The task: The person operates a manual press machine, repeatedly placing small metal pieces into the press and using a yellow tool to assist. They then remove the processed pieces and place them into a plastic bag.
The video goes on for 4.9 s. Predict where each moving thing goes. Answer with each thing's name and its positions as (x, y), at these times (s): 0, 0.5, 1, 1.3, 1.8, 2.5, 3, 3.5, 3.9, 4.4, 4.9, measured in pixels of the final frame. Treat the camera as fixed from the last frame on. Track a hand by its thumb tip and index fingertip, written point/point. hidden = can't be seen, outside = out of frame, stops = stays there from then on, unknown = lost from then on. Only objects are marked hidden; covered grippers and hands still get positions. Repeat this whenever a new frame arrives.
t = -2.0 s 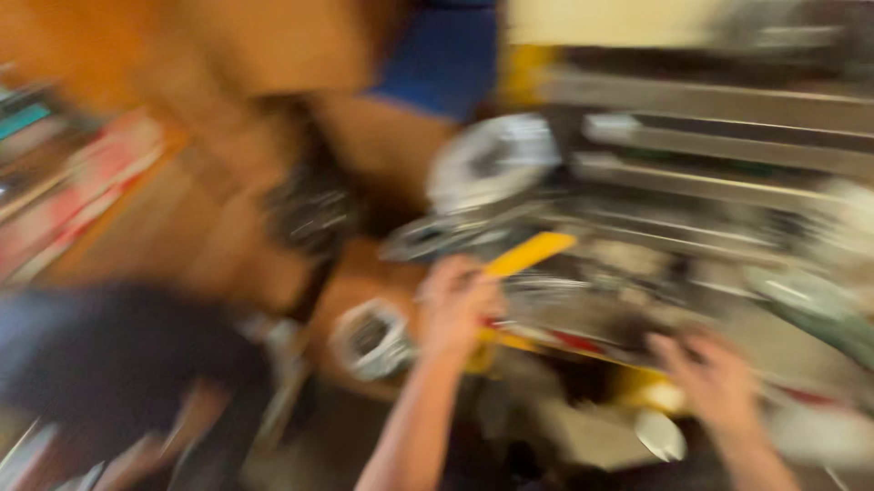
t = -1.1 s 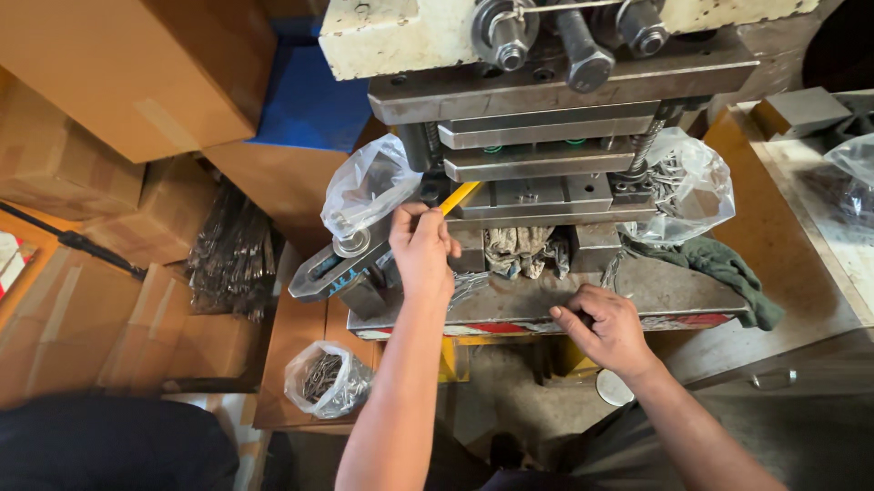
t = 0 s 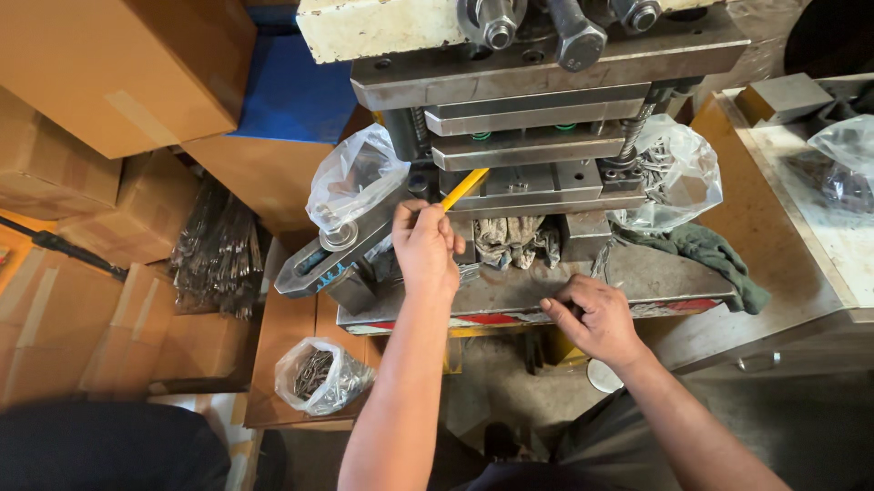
yellow utility knife: (460, 191) (440, 212) (435, 278) (441, 275) (438, 271) (449, 274) (438, 281) (442, 266) (446, 254) (427, 258) (424, 259)
left hand: (439, 208)/(428, 206) (417, 238)/(407, 240) (406, 295)/(401, 294) (413, 292)/(410, 292) (418, 285)/(413, 291) (425, 288)/(421, 292) (480, 275)/(479, 272) (477, 264)/(474, 262) (418, 276)/(413, 273) (407, 274)/(402, 279) (405, 278)/(401, 281)
right hand: (545, 303)/(560, 307) (545, 304)/(560, 306) (458, 224)/(479, 171) (448, 210)/(454, 175) (357, 187)/(351, 175) (461, 209)/(477, 151) (439, 228)/(444, 152) (431, 212)/(420, 177) (479, 180)/(480, 172) (449, 192)/(444, 152) (461, 179)/(469, 114)

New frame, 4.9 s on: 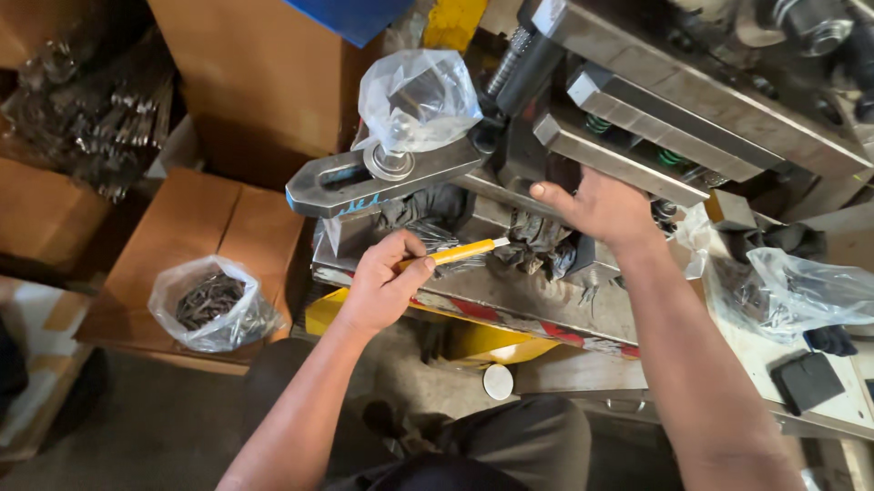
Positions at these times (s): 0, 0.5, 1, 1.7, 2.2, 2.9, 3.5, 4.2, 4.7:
right hand: (533, 193)/(561, 135) (538, 199)/(559, 133) (553, 237)/(567, 215) (489, 284)/(500, 275) (531, 293)/(535, 285) (529, 322)/(533, 310) (598, 209)/(606, 208) (538, 161)/(571, 138) (526, 158)/(567, 134)

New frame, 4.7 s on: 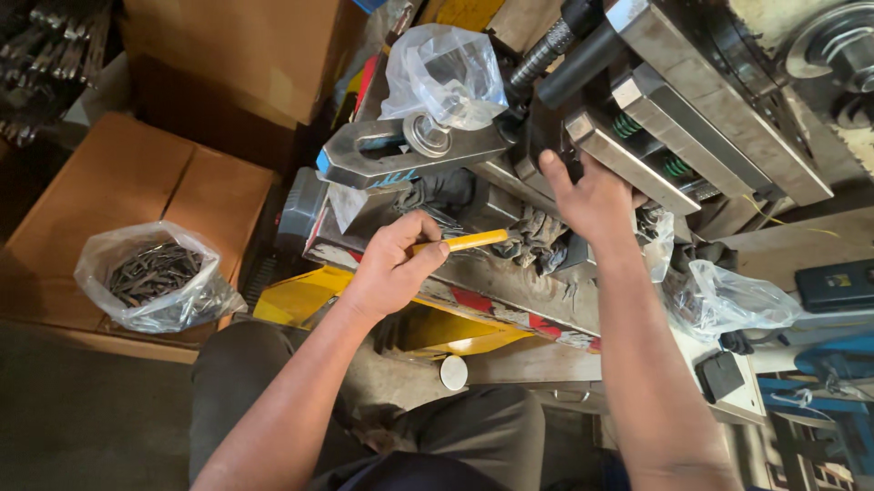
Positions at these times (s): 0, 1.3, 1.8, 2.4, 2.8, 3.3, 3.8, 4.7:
yellow utility knife: (468, 241) (473, 244) (476, 242) (479, 242) (477, 240) (480, 237) (594, 205) (585, 195)
left hand: (446, 249)/(434, 250) (447, 253)/(438, 255) (449, 251)/(440, 253) (451, 251)/(439, 253) (450, 251)/(439, 254) (446, 243)/(439, 243) (575, 211)/(569, 212) (570, 195)/(567, 196)
right hand: (545, 155)/(579, 138) (552, 196)/(584, 163) (550, 196)/(590, 154) (549, 195)/(586, 144) (552, 199)/(589, 150) (565, 215)/(605, 173) (558, 311)/(559, 303) (566, 318)/(569, 306)

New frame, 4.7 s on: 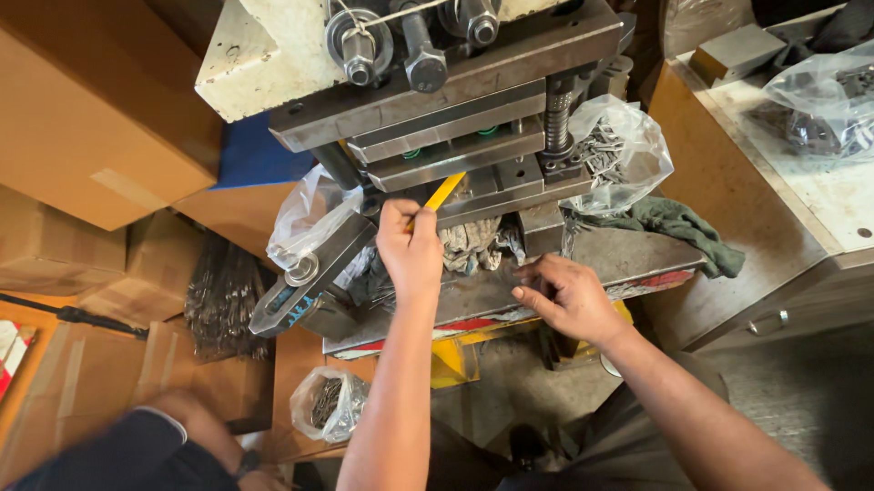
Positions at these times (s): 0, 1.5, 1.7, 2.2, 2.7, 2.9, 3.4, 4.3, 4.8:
yellow utility knife: (440, 196) (407, 292) (408, 291) stops
left hand: (427, 208)/(421, 213) (380, 313)/(374, 312) (383, 312)/(376, 312) (384, 313)/(379, 313) (383, 311)/(378, 309) (385, 309)/(378, 306) (386, 311)/(380, 310) stops
right hand: (518, 295)/(522, 279) (473, 237)/(476, 169) (468, 234)/(475, 168) (477, 236)/(483, 171) (579, 169)/(580, 169) (631, 142)/(629, 130) (500, 225)/(497, 176) (486, 220)/(488, 173) (507, 197)/(505, 193)

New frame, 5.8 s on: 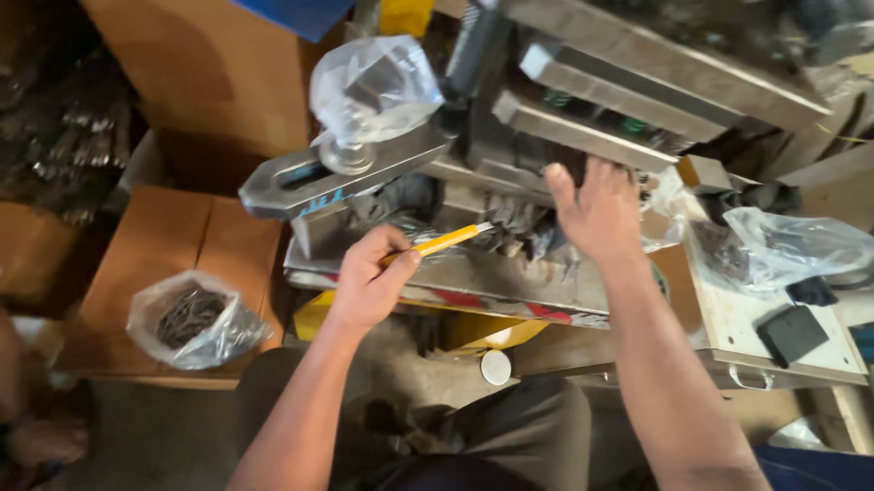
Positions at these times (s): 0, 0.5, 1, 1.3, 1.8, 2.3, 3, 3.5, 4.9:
yellow utility knife: (442, 243) (448, 251) (454, 260) (448, 261) (446, 253) (450, 245) (449, 238) (448, 245) (446, 239)
left hand: (419, 255)/(410, 258) (478, 195)/(467, 192) (438, 273)/(426, 239) (420, 274)/(412, 272) (414, 266)/(408, 261) (415, 258)/(410, 253) (424, 252)/(416, 255) stops
right hand: (553, 170)/(595, 146) (451, 218)/(479, 201) unknown

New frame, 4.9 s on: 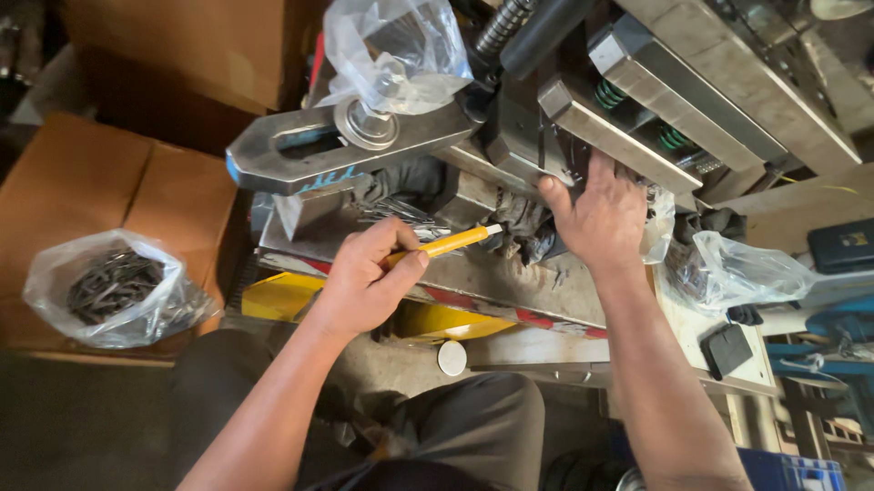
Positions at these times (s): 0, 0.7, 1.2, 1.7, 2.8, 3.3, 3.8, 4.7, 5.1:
yellow utility knife: (451, 243) (444, 245) (455, 242) (450, 233) (441, 242) (443, 241) (576, 192) (585, 214) (421, 216)
left hand: (422, 258)/(409, 262) (420, 256)/(407, 261) (424, 251)/(412, 255) (415, 244)/(408, 244) (405, 251)/(399, 249) (406, 248)/(403, 242) (547, 202)/(542, 202) (550, 221)/(544, 221) (382, 231)/(374, 225)
right hand: (544, 183)/(606, 141) (550, 186)/(613, 145) (562, 211)/(621, 170) (583, 291)/(578, 289) (579, 309)/(578, 314) (587, 317)/(587, 320) (586, 320)/(587, 320) (586, 315)/(590, 310) (600, 255)/(640, 200)

